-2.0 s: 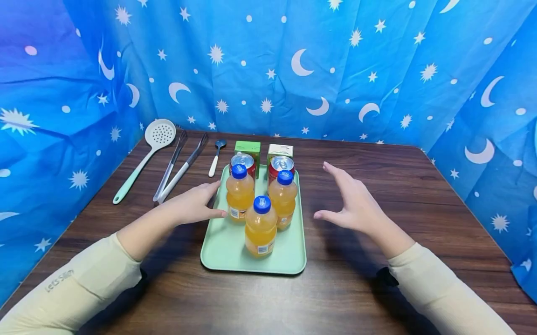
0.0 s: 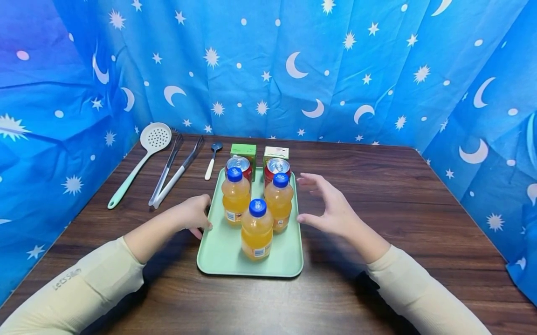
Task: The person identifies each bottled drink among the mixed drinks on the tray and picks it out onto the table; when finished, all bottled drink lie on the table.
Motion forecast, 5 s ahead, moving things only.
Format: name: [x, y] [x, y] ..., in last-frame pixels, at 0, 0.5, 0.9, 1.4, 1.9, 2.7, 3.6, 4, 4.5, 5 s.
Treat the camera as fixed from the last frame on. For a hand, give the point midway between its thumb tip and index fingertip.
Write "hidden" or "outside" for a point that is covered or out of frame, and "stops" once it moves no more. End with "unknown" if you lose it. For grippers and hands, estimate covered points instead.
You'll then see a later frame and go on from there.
right hand: [301, 196] [298, 197] [294, 197] [291, 198] [285, 199] [281, 197] [278, 195] stops

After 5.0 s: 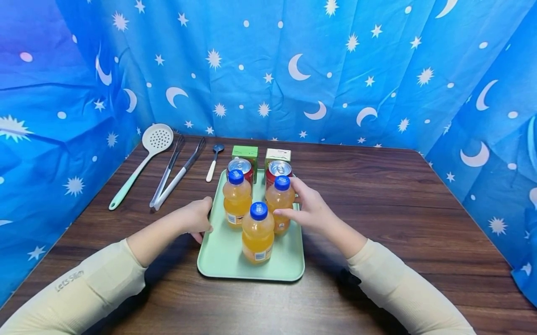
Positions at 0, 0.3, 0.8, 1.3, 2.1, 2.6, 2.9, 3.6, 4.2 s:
orange drink bottle with blue cap: [280, 206] [280, 205] [281, 205] [281, 205] [285, 201] [285, 198] [286, 197] [289, 196] [291, 196]
right hand: [280, 195] [280, 195] [280, 196] [281, 194] [286, 191] [287, 188] [288, 187] [292, 185] [295, 185]

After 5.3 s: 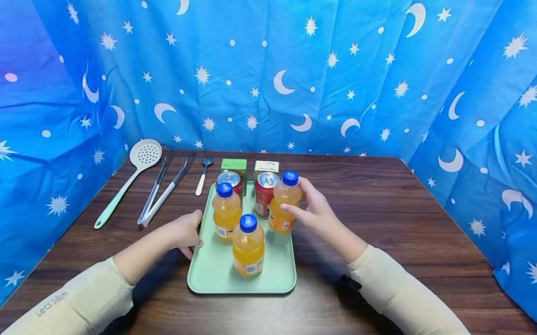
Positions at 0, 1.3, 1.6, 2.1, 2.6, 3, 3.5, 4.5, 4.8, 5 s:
orange drink bottle with blue cap: [285, 204] [292, 204] [294, 205] [299, 203] [303, 201] [306, 201] [307, 200] [311, 200] stops
right hand: [288, 192] [296, 192] [297, 192] [302, 190] [306, 189] [309, 189] [310, 188] [314, 188] stops

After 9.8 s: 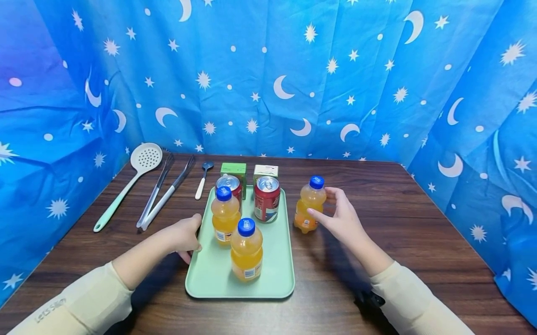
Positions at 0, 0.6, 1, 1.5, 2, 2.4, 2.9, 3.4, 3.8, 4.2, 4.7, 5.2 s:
right hand: [320, 199] [324, 200] [327, 200] [329, 200] [330, 202] [331, 203] [329, 204] [321, 209] [314, 212] [311, 213] [307, 215] [301, 216]

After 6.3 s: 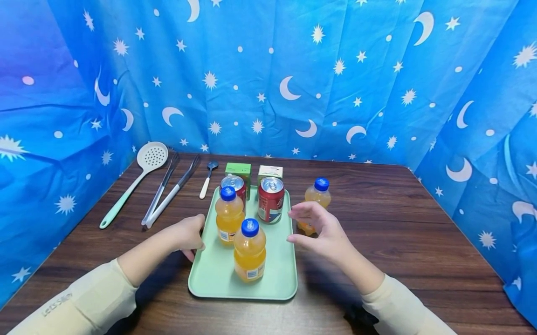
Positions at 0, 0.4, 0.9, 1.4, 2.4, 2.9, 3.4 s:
right hand: [295, 223] [292, 224] [288, 224] [284, 225] [279, 225] [277, 225] [273, 226]

